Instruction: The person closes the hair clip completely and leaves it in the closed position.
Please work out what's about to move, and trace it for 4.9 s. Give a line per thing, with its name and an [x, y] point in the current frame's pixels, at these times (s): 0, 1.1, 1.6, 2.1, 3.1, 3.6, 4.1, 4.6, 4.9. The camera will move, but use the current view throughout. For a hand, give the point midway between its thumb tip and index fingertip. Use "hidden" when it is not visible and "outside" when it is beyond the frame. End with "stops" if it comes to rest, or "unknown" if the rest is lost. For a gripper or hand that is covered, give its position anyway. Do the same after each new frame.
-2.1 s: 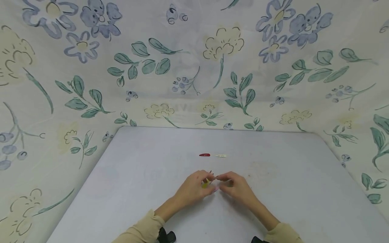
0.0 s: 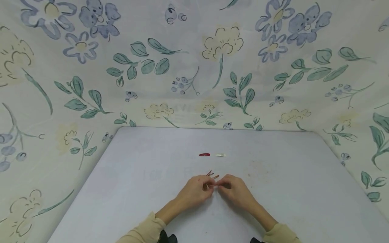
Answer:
pink hair clip: [215, 186] [215, 176] [215, 167] [214, 164] [214, 163] [213, 164] [212, 165] [209, 161] [209, 157]
left hand: [204, 187] [203, 175] [203, 167] [201, 165] [201, 164] [200, 165] [199, 165] [196, 162] [196, 158]
right hand: [207, 185] [207, 175] [209, 167] [207, 164] [207, 163] [206, 163] [204, 163] [202, 161] [202, 157]

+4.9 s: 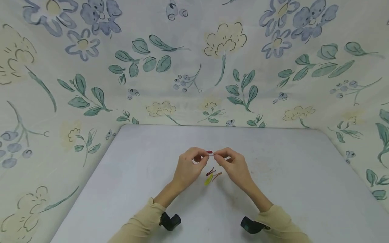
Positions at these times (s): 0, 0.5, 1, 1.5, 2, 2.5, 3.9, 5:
left hand: [198, 156] [198, 149] [197, 148] [195, 151] [194, 154] [194, 154] [194, 155] [196, 160]

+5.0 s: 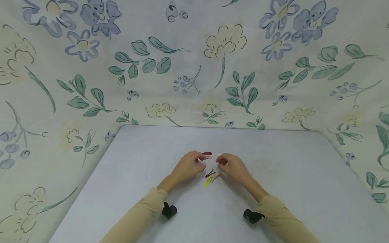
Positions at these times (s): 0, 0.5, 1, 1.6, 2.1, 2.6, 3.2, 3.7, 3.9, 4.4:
orange hair clip: [216, 177] [216, 177] [216, 177] [216, 180] [217, 179] [217, 177] [216, 171] [216, 167] stops
left hand: [196, 162] [206, 173] [205, 176] [204, 179] [204, 178] [203, 176] [203, 171] [203, 167] stops
right hand: [207, 163] [209, 172] [210, 174] [210, 178] [209, 177] [210, 176] [210, 171] [210, 167] stops

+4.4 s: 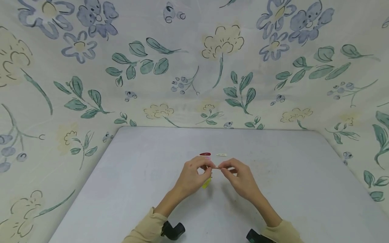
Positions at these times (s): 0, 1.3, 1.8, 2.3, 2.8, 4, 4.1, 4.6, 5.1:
orange hair clip: [216, 168] [213, 181] [214, 177] [215, 177] [216, 176] [219, 167] [220, 165] [223, 154] [222, 154]
left hand: [203, 167] [199, 177] [200, 176] [201, 177] [203, 176] [207, 166] [208, 164] [211, 153] [210, 153]
right hand: [210, 167] [206, 178] [210, 174] [210, 175] [209, 173] [212, 167] [213, 165] [216, 154] [215, 154]

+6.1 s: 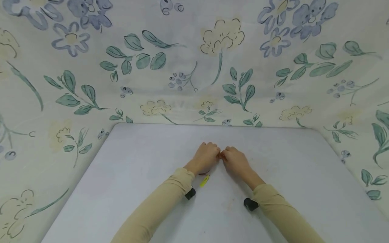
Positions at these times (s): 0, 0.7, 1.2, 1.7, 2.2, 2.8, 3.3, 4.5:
left hand: [208, 155] [207, 156] [206, 157] [205, 154] [196, 158] [193, 169] [192, 174] [191, 172]
right hand: [212, 156] [212, 157] [213, 157] [211, 156] [206, 159] [199, 168] [198, 171] [198, 175]

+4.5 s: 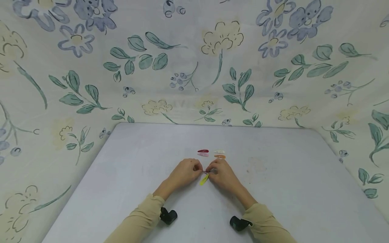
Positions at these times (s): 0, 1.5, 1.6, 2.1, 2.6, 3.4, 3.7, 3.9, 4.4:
dark brown hair clip: [205, 171] [209, 162] [209, 161] [211, 156] [212, 153] stops
left hand: [192, 171] [195, 162] [195, 161] [198, 157] [199, 153] stops
right hand: [198, 173] [202, 162] [202, 161] [204, 156] [206, 153] [204, 153] stops

